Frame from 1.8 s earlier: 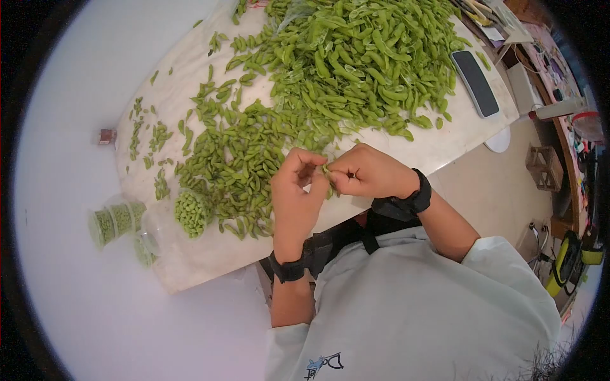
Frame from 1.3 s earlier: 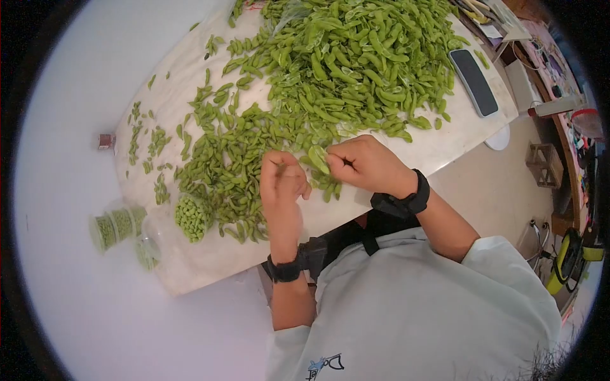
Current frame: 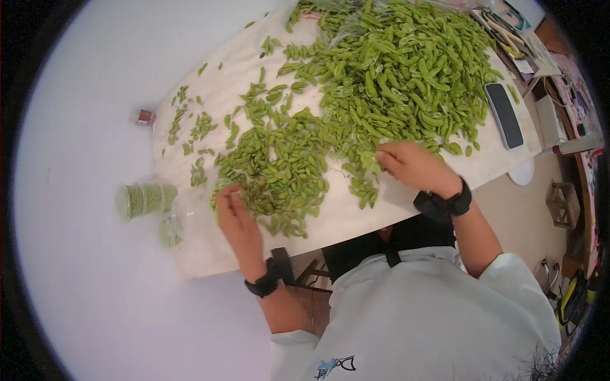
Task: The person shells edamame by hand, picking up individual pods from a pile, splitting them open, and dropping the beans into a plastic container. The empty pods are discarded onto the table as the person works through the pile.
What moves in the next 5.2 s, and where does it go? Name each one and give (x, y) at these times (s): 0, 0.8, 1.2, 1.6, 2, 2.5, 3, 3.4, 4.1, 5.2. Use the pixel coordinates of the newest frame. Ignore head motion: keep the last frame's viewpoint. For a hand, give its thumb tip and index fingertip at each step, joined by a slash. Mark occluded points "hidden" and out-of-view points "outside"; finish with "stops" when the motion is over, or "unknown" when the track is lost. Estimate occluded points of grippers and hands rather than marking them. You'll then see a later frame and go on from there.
green edamame pod: hidden hidden hidden hidden hidden hidden hidden hidden (303, 142) (365, 174)
left hand: (235, 195)/(238, 187) (279, 197)/(274, 184) (282, 187)/(273, 169) (273, 188)/(265, 171) (275, 191)/(268, 175) (275, 192)/(266, 179) (222, 164)/(221, 154) (244, 163)/(241, 153) (307, 150)/(300, 138) (355, 163)/(361, 167)
right hand: (380, 156)/(388, 163) (407, 150)/(411, 156) (412, 148)/(411, 156) (403, 142)/(396, 146) (402, 143)/(396, 146) (393, 150)/(389, 153) (395, 151)/(390, 155) (402, 153)/(397, 158) (375, 150)/(367, 155) (370, 173)/(379, 185)

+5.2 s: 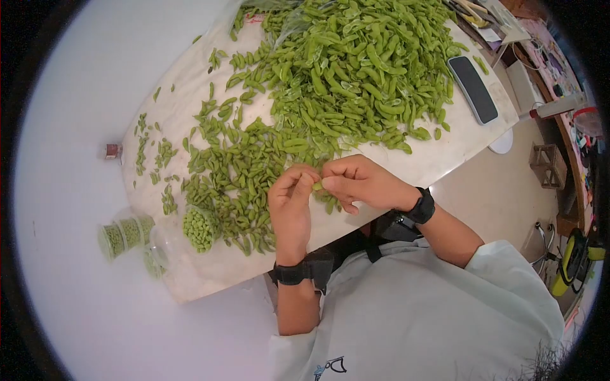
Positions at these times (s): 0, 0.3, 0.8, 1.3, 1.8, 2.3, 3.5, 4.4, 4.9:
green edamame pod: (319, 184) (333, 172) (334, 180) (318, 179) (316, 189) (316, 192) (311, 188) (307, 193) (305, 183)
left hand: (307, 173)/(314, 177) (317, 176)/(321, 176) (294, 113)/(289, 101) (304, 183)/(301, 174) (306, 198)/(301, 187) (306, 201)/(302, 186) (299, 197)/(298, 186) (299, 195)/(298, 182) (305, 191)/(303, 177)
right hand: (324, 182)/(337, 193) (328, 170)/(334, 184) (333, 188)/(331, 180) (325, 187)/(317, 177) (324, 192)/(315, 185) (323, 195)/(316, 189) (318, 193)/(308, 184) (319, 193)/(312, 187) (319, 182)/(312, 179)

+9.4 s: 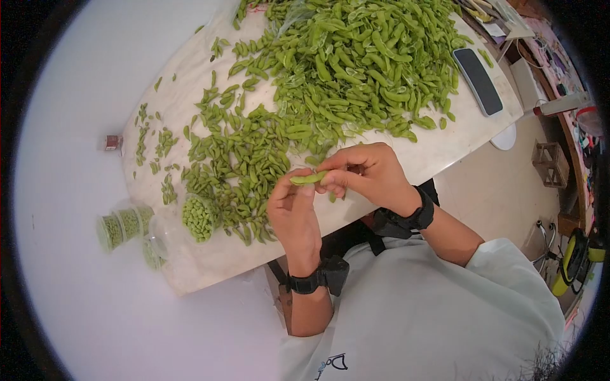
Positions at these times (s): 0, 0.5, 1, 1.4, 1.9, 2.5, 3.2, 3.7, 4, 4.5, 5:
green edamame pod: (309, 178) (309, 180) (313, 179) (309, 174) (309, 173) (315, 172) (322, 176) (330, 178) (331, 178) (332, 167) (323, 173)
left hand: (306, 185)/(306, 171) (309, 185)/(305, 171) (317, 186)/(314, 172) (312, 179)/(310, 165) (317, 175)/(311, 165) (318, 180)/(318, 170) (315, 179)/(321, 172) (321, 183)/(315, 164) (322, 181)/(322, 170) (225, 212)/(217, 213) (176, 237)/(171, 232)
right hand: (329, 177)/(320, 172) (328, 178)/(325, 169) (331, 179)/(329, 170) (329, 173)/(328, 169) (329, 173)/(331, 176) (329, 180)/(336, 187) (333, 178)/(339, 187) (335, 168)/(344, 186) (334, 168)/(344, 184) (338, 158)/(346, 176) (329, 163)/(342, 182)

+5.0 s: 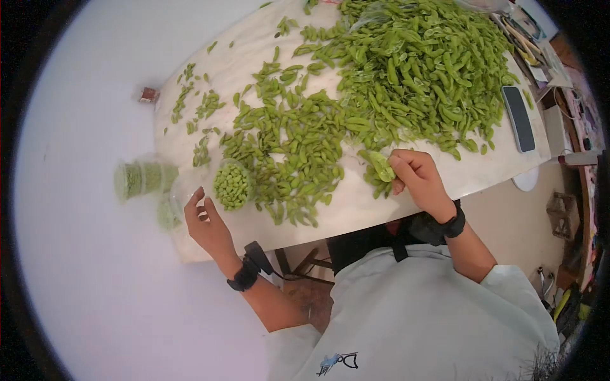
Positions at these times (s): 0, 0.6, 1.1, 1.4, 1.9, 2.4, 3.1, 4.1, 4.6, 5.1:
green edamame pod: (382, 167) (392, 159) (393, 189) (389, 194) (379, 196) (380, 197) (383, 185) (369, 173) (396, 160) (383, 156)
left hand: (207, 199)/(202, 192) (388, 165)/(383, 154) (382, 178)/(383, 168) (380, 183)/(381, 174) (369, 187)/(370, 174) (370, 189)/(372, 177) (374, 176)/(378, 168) (337, 191)/(330, 179) (399, 178)/(394, 167) (348, 178)/(342, 174)
right hand: (392, 158)/(398, 179) (400, 168)/(404, 171) (398, 184)/(395, 184) (393, 190)/(391, 189) (382, 191)/(386, 193) (385, 193)/(387, 193) (390, 184)/(388, 184) (375, 173)/(385, 180) (399, 155)/(394, 175) (391, 155)/(392, 174)

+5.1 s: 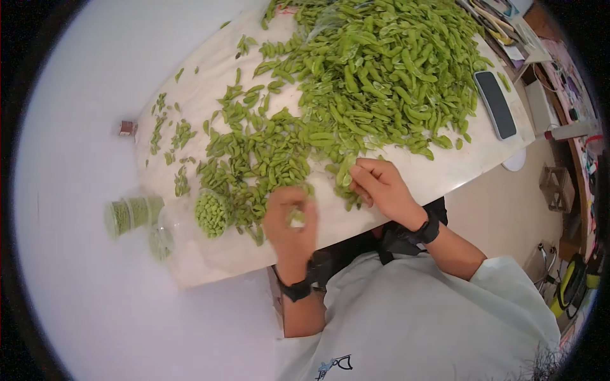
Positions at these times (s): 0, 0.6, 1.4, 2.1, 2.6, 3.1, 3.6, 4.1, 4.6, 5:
green edamame pod: (345, 171) (370, 75) hidden hidden hidden hidden hidden hidden hidden hidden
short green edamame pod: hidden hidden hidden (326, 158) (348, 165) (364, 175) (373, 183) (363, 175) (361, 180) (355, 184)
left hand: (310, 200)/(303, 198) (196, 228)/(193, 223) (248, 152)/(243, 148) (319, 166)/(314, 165) (344, 170)/(339, 166) (354, 176)/(352, 170) (346, 155)/(345, 146) (357, 181)/(355, 168) (356, 188)/(353, 174) (350, 191)/(348, 177)
right hand: (353, 170)/(357, 189) (381, 69)/(372, 84) (353, 149)/(337, 154) (340, 156)/(349, 155) (355, 158)/(367, 170) (365, 162)/(391, 180) (375, 160)/(394, 185) (368, 184)/(372, 174) (366, 192)/(367, 181) (361, 195)/(361, 182)

